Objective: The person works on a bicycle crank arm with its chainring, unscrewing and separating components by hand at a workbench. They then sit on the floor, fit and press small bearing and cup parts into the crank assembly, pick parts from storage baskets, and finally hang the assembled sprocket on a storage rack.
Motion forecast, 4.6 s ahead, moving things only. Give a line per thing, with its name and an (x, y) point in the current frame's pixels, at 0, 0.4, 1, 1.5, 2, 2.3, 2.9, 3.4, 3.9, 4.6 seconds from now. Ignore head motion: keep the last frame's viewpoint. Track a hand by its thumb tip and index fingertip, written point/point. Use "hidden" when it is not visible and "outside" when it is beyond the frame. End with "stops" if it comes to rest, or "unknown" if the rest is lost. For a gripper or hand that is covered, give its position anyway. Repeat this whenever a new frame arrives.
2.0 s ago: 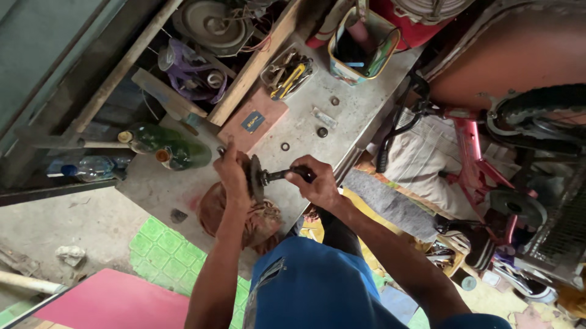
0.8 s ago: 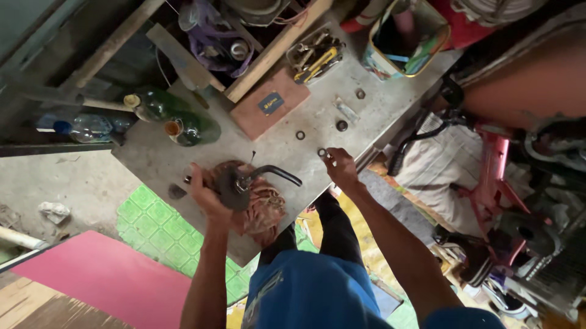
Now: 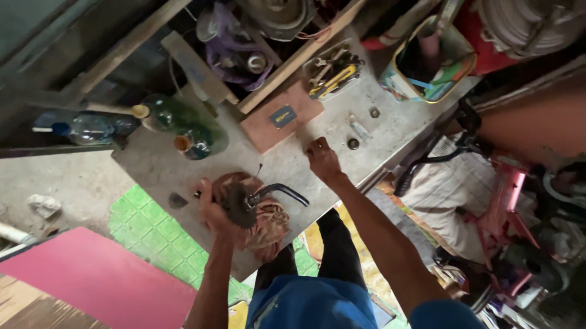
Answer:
black crank arm with chainring: (241, 204) (254, 196) (269, 195) (271, 188) (274, 181) (266, 189) (269, 199) (269, 199) (264, 192) (268, 177)
dark metal bearing cup: (353, 143) (353, 143) (353, 143) (353, 143) (353, 143) (353, 143) (347, 149) (349, 155) (343, 189) (346, 184)
left hand: (203, 181)/(219, 192) (218, 172)/(230, 189) (234, 166)/(242, 190) (232, 163)/(242, 185) (233, 155)/(244, 177) (225, 163)/(237, 186) (228, 173)/(242, 193) (228, 171)/(241, 192) (224, 163)/(235, 186) (223, 143)/(233, 169)
right hand: (303, 147)/(304, 141) (341, 136)/(343, 133) (373, 108)/(374, 101) (356, 157)/(351, 157) (350, 176)/(342, 173) (360, 169)/(350, 168) (343, 152)/(347, 134) (343, 148)/(346, 146) (352, 186)/(339, 183) (365, 181)/(344, 175)

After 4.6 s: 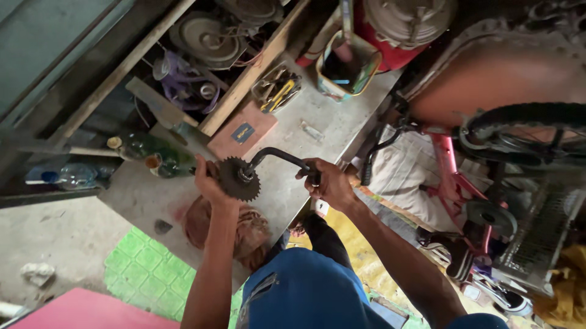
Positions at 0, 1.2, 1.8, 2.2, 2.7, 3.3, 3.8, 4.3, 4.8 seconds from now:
black crank arm with chainring: (239, 177) (250, 179) (272, 183) (305, 190) (415, 288) outside outside outside outside
dark metal bearing cup: (313, 175) (328, 168) (323, 171) hidden hidden hidden hidden hidden hidden
left hand: (196, 156)/(209, 177) (215, 151)/(222, 176) (250, 144)/(249, 167) (300, 144)/(289, 165) (438, 246)/(415, 260) outside outside outside outside
right hand: (320, 163)/(303, 163) (331, 152)/(319, 157) (326, 159)/(319, 159) (357, 178)/(351, 176) (454, 309)/(442, 298) outside outside outside outside

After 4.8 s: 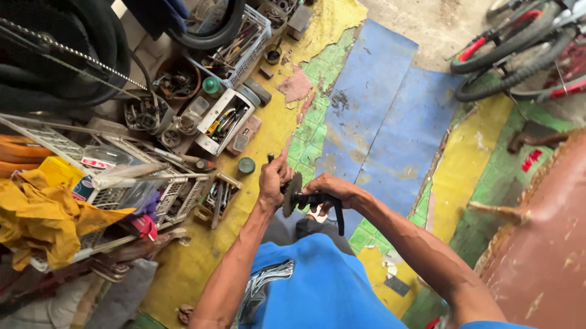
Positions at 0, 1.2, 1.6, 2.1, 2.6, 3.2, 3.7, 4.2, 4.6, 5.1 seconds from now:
black crank arm with chainring: (293, 195) (323, 72) (338, 54) (338, 45) (331, 48) (324, 60) (318, 60) (321, 48) (328, 49) (343, 39)
left hand: (281, 153)/(277, 175) (308, 31)/(306, 58) (324, 12)/(324, 40) (324, 0)/(324, 30) (314, 11)/(317, 36) (301, 27)/(305, 53) (291, 30)/(297, 53) (289, 17)/(297, 41) (300, 17)/(307, 41) (314, 10)/(318, 30)
right hand: (306, 189)/(306, 200) (331, 66)/(332, 81) (343, 52)/(346, 64) (346, 43)/(345, 57) (335, 43)/(336, 57) (331, 55)/(333, 66) (333, 46)/(336, 58) (337, 30)/(338, 36) (349, 32)/(349, 36) (370, 15)/(370, 22)

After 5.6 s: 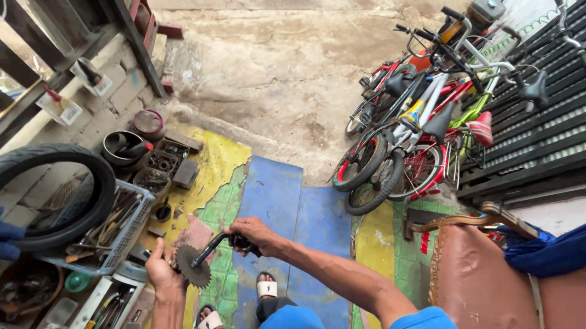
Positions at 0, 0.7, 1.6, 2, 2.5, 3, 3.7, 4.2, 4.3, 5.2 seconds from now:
black crank arm with chainring: (193, 265) (167, 275) (149, 302) (115, 297) (120, 272) (129, 238) (146, 242) (125, 230) stops
dark metal bearing cup: (241, 242) (250, 248) hidden hidden (132, 235) (147, 188) (167, 201) (152, 186) (149, 177) (151, 176)
left hand: (160, 236)/(168, 248) (116, 266)/(132, 285) (108, 293)/(121, 313) (76, 284)/(85, 304) (82, 269)/(93, 283) (97, 235)/(107, 245) (121, 241)/(130, 249) (97, 229)/(108, 238) (92, 227)/(104, 236) (95, 231)/(108, 239)
right hand: (231, 228)/(233, 234) (239, 233)/(243, 240) (179, 261)/(178, 270) (128, 270)/(130, 281) (115, 234)/(115, 243) (135, 182)/(134, 190) (157, 197)/(156, 203) (140, 184)/(141, 189) (138, 174)/(139, 178) (140, 175)/(143, 178)

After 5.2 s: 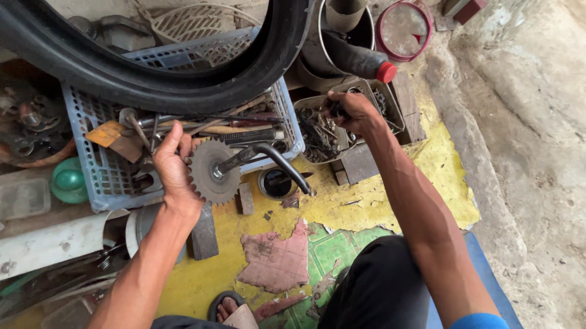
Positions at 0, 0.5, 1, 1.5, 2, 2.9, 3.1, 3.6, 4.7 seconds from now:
black crank arm with chainring: (216, 171) (219, 171) (220, 173) (220, 174) (222, 178) (235, 225) (237, 233) (246, 244) (253, 231)
dark metal bearing cup: (338, 110) (334, 111) (330, 113) (326, 115) (330, 121) hidden hidden hidden (246, 186)
left hand: (173, 121)/(174, 160) (179, 123)/(180, 157) (179, 125)/(181, 162) (180, 127)/(180, 164) (183, 133)/(185, 168) (226, 184)/(216, 211) (235, 195)/(226, 220) (243, 205)/(233, 228) (248, 195)/(234, 181)
right hand: (326, 90)/(324, 100) (312, 98)/(309, 100) (311, 94)/(308, 98) (318, 93)/(314, 101) (318, 109)/(316, 109) (297, 201)/(300, 205) (293, 212)/(298, 215) (275, 204)/(280, 211) (253, 150)/(237, 174)

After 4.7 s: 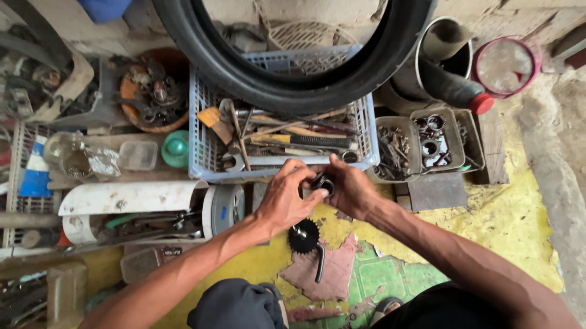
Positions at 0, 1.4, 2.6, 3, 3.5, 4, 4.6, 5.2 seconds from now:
dark metal bearing cup: (321, 186) (320, 181) (325, 188) (329, 187) (332, 159) (333, 143) (295, 144) (306, 151)
left hand: (324, 193)/(314, 178) (325, 196)/(325, 168) (333, 197)/(339, 179) (345, 195)/(350, 179) (328, 157)/(334, 153) (323, 135)/(328, 130) (290, 137)/(294, 130) (304, 142)/(306, 133)
right hand: (333, 154)/(314, 172) (336, 154)/(314, 169) (331, 161)/(316, 178) (330, 161)/(315, 176) (354, 147)/(335, 162) (321, 155)/(319, 124) (285, 160)/(270, 115) (292, 163)/(280, 117)

